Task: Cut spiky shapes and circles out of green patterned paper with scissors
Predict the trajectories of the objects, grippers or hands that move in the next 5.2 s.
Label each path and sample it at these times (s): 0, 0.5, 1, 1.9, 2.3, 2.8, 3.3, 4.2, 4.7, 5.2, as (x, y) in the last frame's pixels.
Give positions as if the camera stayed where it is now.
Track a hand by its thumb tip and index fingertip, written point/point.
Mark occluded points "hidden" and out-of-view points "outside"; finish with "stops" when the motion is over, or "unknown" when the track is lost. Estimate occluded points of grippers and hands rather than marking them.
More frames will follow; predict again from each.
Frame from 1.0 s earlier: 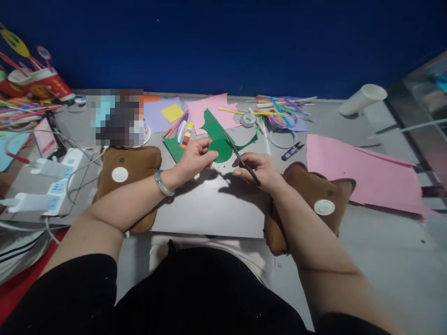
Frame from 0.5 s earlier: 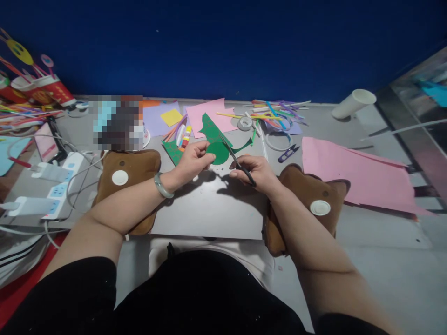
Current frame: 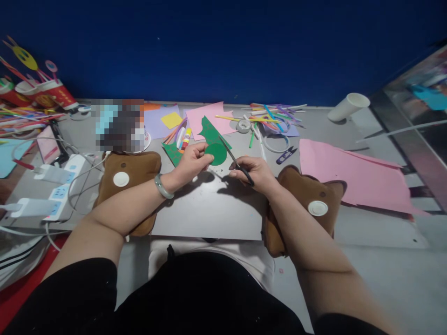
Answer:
black-handled scissors: (235, 162) (253, 149) (250, 149) (254, 145) (259, 142) (276, 137) (272, 139) (259, 140) (254, 142) (289, 133)
large green patterned paper sheet: (210, 136) (210, 136) (210, 136) (210, 136) (210, 136) (210, 136) (210, 136) (210, 136) (205, 150) (269, 127)
green paper circle: (217, 154) (217, 156) (216, 172) (218, 166) (218, 166) (233, 159) (232, 162) stops
small green paper scrap: hidden hidden hidden hidden hidden (223, 156) (200, 218) hidden hidden hidden
left hand: (212, 158)/(203, 159) (215, 154)/(207, 161) (209, 172)/(202, 174) (211, 162)/(211, 163) (214, 163)/(213, 163) (227, 149)/(223, 153) (202, 212)/(210, 213) (192, 168)/(191, 153) (197, 153)/(193, 148) (219, 134)/(219, 139)
right hand: (224, 175)/(231, 173) (236, 150)/(244, 154) (232, 151)/(241, 154) (238, 147)/(244, 149) (242, 144)/(248, 147) (261, 135)/(261, 140) (255, 137)/(259, 142) (242, 142)/(249, 146) (237, 144)/(243, 150) (272, 132)/(278, 135)

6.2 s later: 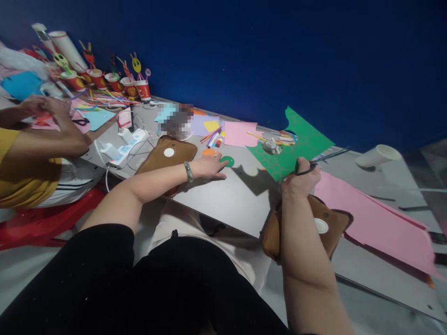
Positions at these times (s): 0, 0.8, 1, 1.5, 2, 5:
black-handled scissors: (314, 162) (316, 161) (315, 161) (306, 160) (309, 160) (287, 157)
large green patterned paper sheet: (296, 149) (293, 151) (292, 152) (285, 152) (286, 150) (270, 152)
green paper circle: (227, 162) (219, 163) (212, 162) (214, 170) hidden (213, 169)
left hand: (225, 176)/(226, 163) (229, 186)/(228, 172) (218, 183)/(217, 169) (222, 162)/(221, 173) (213, 179)/(226, 175) unknown
right hand: (299, 158)/(303, 161) (297, 156)/(302, 162) (296, 157)/(299, 162) (290, 154)/(293, 163) (291, 155)/(294, 161) (272, 156)/(271, 155)

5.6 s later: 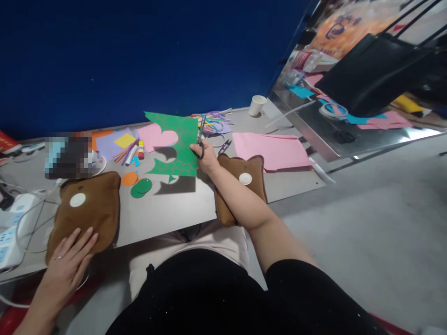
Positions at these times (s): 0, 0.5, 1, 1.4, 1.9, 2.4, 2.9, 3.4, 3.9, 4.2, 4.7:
black-handled scissors: (200, 138) (196, 141) (191, 147) (194, 150) (199, 143) (201, 141) (205, 136) (203, 137) (183, 155) (183, 155) (194, 145)
large green patterned paper sheet: (180, 145) (177, 149) (170, 150) (176, 141) (177, 140) (177, 139) (185, 139) (179, 140) (148, 147) (153, 135) (175, 139)
left hand: (90, 256)/(96, 236) (110, 253)/(122, 234) (175, 179)/(174, 190) unknown
right hand: (188, 143)/(190, 142) (184, 147)/(187, 146) (177, 151)/(181, 148) (181, 148)/(187, 147) (185, 149)/(192, 146) (186, 147)/(194, 147) (191, 145)/(200, 144) (187, 147)/(197, 145) (170, 165)/(178, 160) (170, 163)/(177, 159) (179, 156)/(183, 150)

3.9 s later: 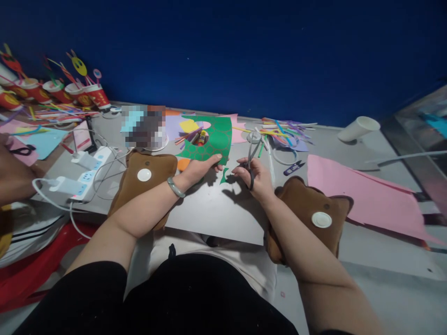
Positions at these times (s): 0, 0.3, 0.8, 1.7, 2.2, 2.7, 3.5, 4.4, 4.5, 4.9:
black-handled scissors: (250, 162) (251, 162) (272, 156) (254, 168) (277, 152) (281, 151) (240, 168) (243, 173) stops
large green patterned paper sheet: (214, 140) (226, 130) (250, 142) (233, 181) (235, 167) (209, 132) (245, 133) (252, 146) stops
left hand: (221, 155)/(220, 168) (226, 159)/(222, 175) (228, 178)/(227, 169) unknown
right hand: (235, 168)/(239, 163) (236, 166)/(239, 163) (251, 163)/(251, 156) (242, 183)/(246, 172) (260, 154)/(262, 153) (263, 154)/(265, 154) (227, 176)/(232, 170) (233, 177)/(233, 181) stops

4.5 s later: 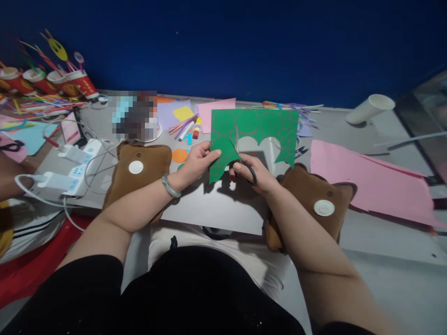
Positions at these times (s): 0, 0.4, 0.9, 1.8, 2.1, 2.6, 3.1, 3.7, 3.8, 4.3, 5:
large green patterned paper sheet: (250, 131) (251, 131) (244, 132) (239, 131) (242, 129) (242, 129) (238, 133) (239, 130) (240, 130) (246, 131) (244, 133)
left hand: (225, 149)/(222, 152) (226, 150)/(223, 154) (227, 150)/(221, 155) (227, 151)/(219, 157) (226, 151)/(219, 156) (228, 151)/(219, 157) (227, 151)/(218, 158) (227, 151)/(217, 157) (227, 150)/(215, 157) (230, 157)/(218, 161) (230, 158)/(215, 161)

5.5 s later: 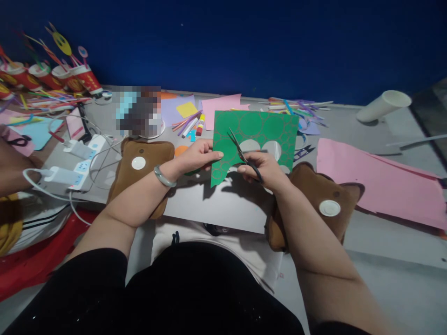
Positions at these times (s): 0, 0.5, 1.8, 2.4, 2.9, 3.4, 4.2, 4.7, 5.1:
large green patterned paper sheet: (251, 132) (257, 134) (264, 137) (267, 140) (268, 141) (266, 141) (260, 146) (258, 147) (266, 143)
left hand: (234, 156)/(218, 158) (232, 159)/(216, 159) (230, 161)/(213, 160) (226, 162)/(212, 160) (225, 160)/(213, 158) (230, 160)/(216, 159) (224, 161)/(212, 159) (222, 159)/(213, 158) (227, 160)/(215, 158)

